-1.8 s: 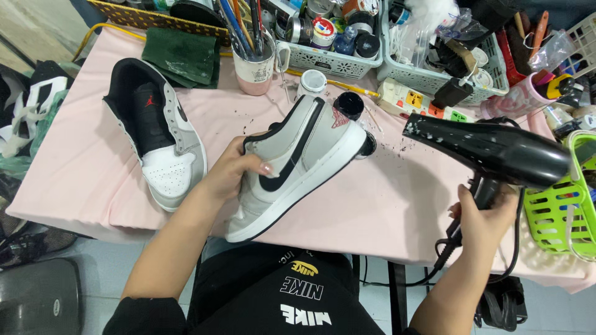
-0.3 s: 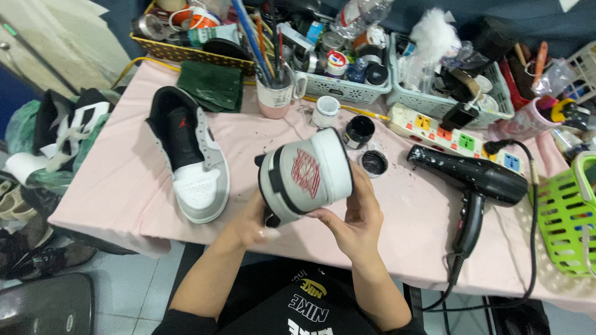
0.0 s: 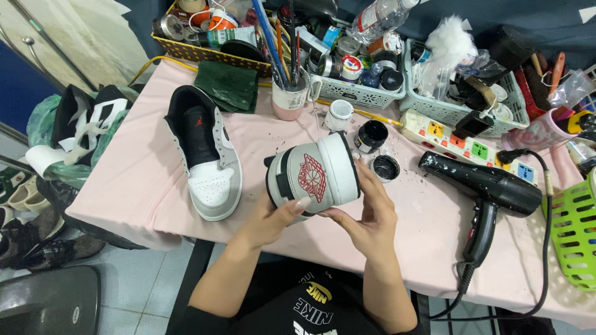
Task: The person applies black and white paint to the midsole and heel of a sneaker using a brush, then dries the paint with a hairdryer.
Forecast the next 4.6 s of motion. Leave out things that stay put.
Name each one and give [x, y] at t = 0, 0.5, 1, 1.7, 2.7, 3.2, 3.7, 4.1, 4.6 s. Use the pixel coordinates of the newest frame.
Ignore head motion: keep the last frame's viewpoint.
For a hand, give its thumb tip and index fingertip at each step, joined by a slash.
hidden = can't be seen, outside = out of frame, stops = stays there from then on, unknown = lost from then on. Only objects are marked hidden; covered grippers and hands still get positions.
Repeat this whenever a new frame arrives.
grey and white sneaker with black swoosh: [313, 177] [304, 171] [297, 170] [293, 172] [350, 176] [374, 160] [250, 121] [211, 101] [188, 115]
long wooden paintbrush with blue-grey end: hidden hidden hidden hidden hidden hidden hidden [266, 20] [297, 13]
left hand: [301, 205]/[306, 186] [335, 222]/[337, 204] [337, 224]/[334, 203] [245, 218]/[270, 187] [266, 200]/[292, 182] [297, 165]/[330, 155] [216, 139]/[245, 121] [189, 126]/[213, 115] [170, 137]/[196, 120]
right hand: [324, 213]/[352, 169] [347, 205]/[363, 195] [341, 212]/[323, 197] [317, 210]/[313, 207] [362, 195]/[367, 172] [398, 180]/[402, 146] [318, 57]/[316, 52] [279, 59]/[283, 49] [286, 33]/[293, 23]

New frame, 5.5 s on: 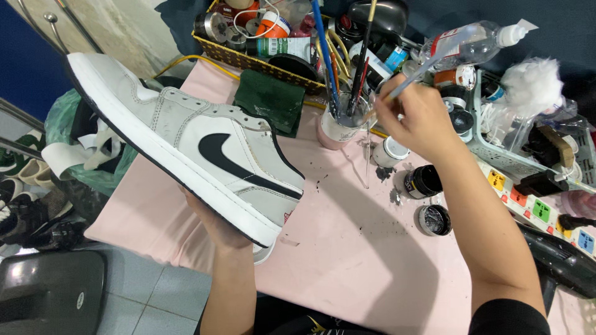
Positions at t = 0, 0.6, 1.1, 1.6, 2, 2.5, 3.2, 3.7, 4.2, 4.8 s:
grey and white sneaker with black swoosh: [191, 149] [167, 156] [170, 157] [174, 156] [187, 153] [192, 152] [218, 150] [264, 158] [270, 169] [272, 173]
long wooden paintbrush with blue-grey end: [410, 81] [318, 93] [325, 99] [338, 100] [349, 111] [328, 158] [445, 141] [490, 172] [437, 151] [442, 146]
small white paint jar: [391, 152] [391, 152] [391, 152] [391, 152] [391, 152] [391, 152] [391, 152] [391, 152] [391, 152] [402, 162]
left hand: [185, 184]/[205, 153] [167, 194]/[181, 160] [167, 193]/[192, 158] [171, 193]/[193, 159] [181, 191]/[196, 162] [199, 193]/[193, 167] [212, 191]/[222, 165] [253, 203]/[274, 182] [260, 203]/[282, 188] [263, 206]/[283, 191]
right hand: [378, 104]/[389, 100] [298, 104]/[308, 105] [299, 105]/[310, 106] [308, 97]/[321, 107] [323, 106]/[335, 118] [316, 153]/[320, 146] [452, 135]/[453, 138] [488, 147]/[464, 152] [407, 174]/[431, 164] [392, 177]/[422, 155]

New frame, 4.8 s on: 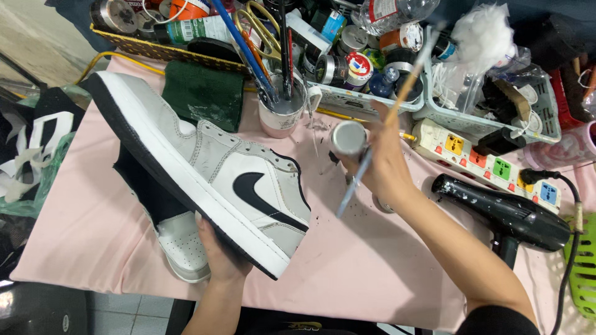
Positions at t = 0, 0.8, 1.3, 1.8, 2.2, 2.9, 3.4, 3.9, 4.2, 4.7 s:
grey and white sneaker with black swoosh: [207, 175] [219, 180] [257, 182] [265, 186] [269, 190] [291, 200] [318, 211] [325, 230] [328, 247] [331, 271]
long wooden paintbrush with blue-grey end: [389, 116] [476, 235] [492, 274] [471, 256] [484, 250] [511, 269] [477, 246] [550, 276] [560, 318] outside
small white paint jar: [348, 140] [382, 239] [382, 239] [382, 239] [382, 239] [382, 239] [382, 239] [382, 239] [382, 239] hidden
left hand: [199, 216]/[226, 191] [214, 233]/[234, 204] [244, 227]/[264, 204] [250, 227]/[269, 208] [251, 227]/[270, 208] [265, 232]/[281, 215] [284, 246]/[294, 218] [293, 263]/[295, 221] [290, 272]/[300, 233] [296, 286]/[303, 251]
right hand: [341, 157]/[369, 129] [454, 274]/[459, 243] [443, 253]/[451, 258] [398, 238]/[412, 243] [414, 227]/[421, 239] [490, 245]/[490, 257] [414, 225]/[419, 235] [566, 282]/[557, 286] outside/[586, 327] outside

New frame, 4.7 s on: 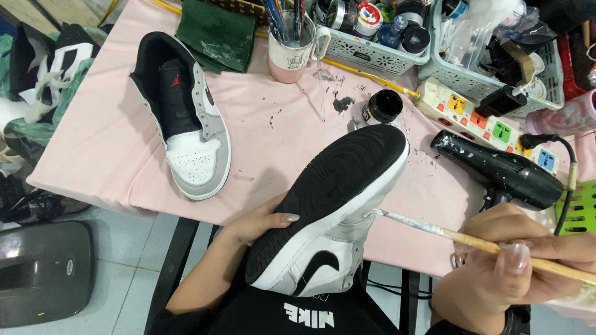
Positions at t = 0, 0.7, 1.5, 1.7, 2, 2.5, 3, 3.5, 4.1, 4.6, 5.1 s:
long wooden paintbrush with blue-grey end: [498, 249] [486, 257] [498, 243] [489, 249] [491, 253] [497, 245] [503, 247] [494, 247] [432, 269] [410, 272] [433, 269]
right hand: [519, 240]/[519, 243] [482, 244]/[504, 237] [502, 229]/[521, 233] [487, 232]/[514, 235] [493, 233]/[515, 235] [501, 229]/[519, 231] [505, 226]/[516, 232] [487, 230]/[510, 235] [441, 271]/[456, 290] [413, 273]/[439, 293] [440, 266]/[445, 278]

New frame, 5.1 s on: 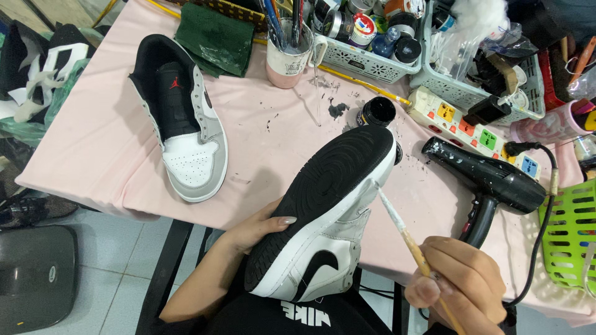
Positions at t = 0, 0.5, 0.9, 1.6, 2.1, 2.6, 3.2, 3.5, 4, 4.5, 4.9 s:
grey and white sneaker with black swoosh: [319, 216] [318, 216] [317, 216] [317, 215] [317, 214] [316, 213] [311, 205] [300, 179] [288, 188] [288, 189] [284, 196]
long wooden paintbrush with blue-grey end: [424, 265] [411, 269] [407, 270] [416, 267] [406, 267] [402, 270] [448, 272] [493, 223] [467, 192] [472, 212] [489, 215]
left hand: [288, 224]/[299, 198] [289, 222]/[298, 198] [288, 223]/[298, 199] [289, 222]/[297, 199] [288, 221]/[298, 198] [288, 219]/[297, 198] [284, 209]/[292, 195] [273, 187]/[279, 175] [259, 192]/[268, 179] [257, 193]/[267, 181] [249, 201]/[267, 182]
right hand: [430, 262]/[435, 275] [416, 260]/[435, 290] [410, 267]/[429, 286] [419, 254]/[435, 287] [402, 261]/[426, 277] [396, 263]/[421, 279] [466, 280]/[490, 290] [501, 213]/[509, 214] [445, 172]/[454, 176] [465, 189]/[477, 191] [492, 198]/[499, 200]

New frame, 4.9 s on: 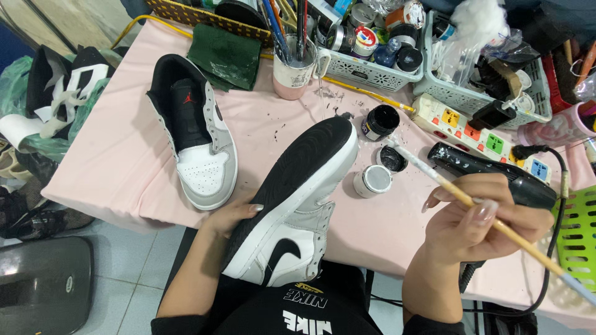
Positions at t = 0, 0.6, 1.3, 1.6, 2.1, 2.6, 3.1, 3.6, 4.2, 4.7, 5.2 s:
grey and white sneaker with black swoosh: [291, 207] [288, 209] [312, 194] [322, 195] [324, 194] [322, 190] [322, 187] [322, 185] [322, 178] [323, 170] [323, 161]
long wooden paintbrush with blue-grey end: [489, 219] [489, 231] [506, 221] [469, 242] [432, 246] [435, 256] [403, 267] [398, 265] [413, 255] [422, 263] [443, 244]
left hand: [256, 212]/[274, 193] [254, 213]/[271, 197] [280, 197]/[298, 192] [295, 198]/[307, 191] [300, 197]/[307, 188] [298, 193]/[307, 191] [299, 191]/[306, 185] [301, 189]/[307, 181] [303, 185]/[308, 174] [304, 177]/[311, 165] [303, 171]/[308, 156]
right hand: [490, 202]/[498, 204] [495, 216]/[503, 220] [515, 211]/[515, 215] [471, 227]/[488, 231] [413, 211]/[437, 220] [418, 228]/[442, 235] [381, 239]/[395, 246] [376, 236]/[391, 246] [388, 220]/[401, 231] [393, 238]/[407, 240] [394, 228]/[404, 227]

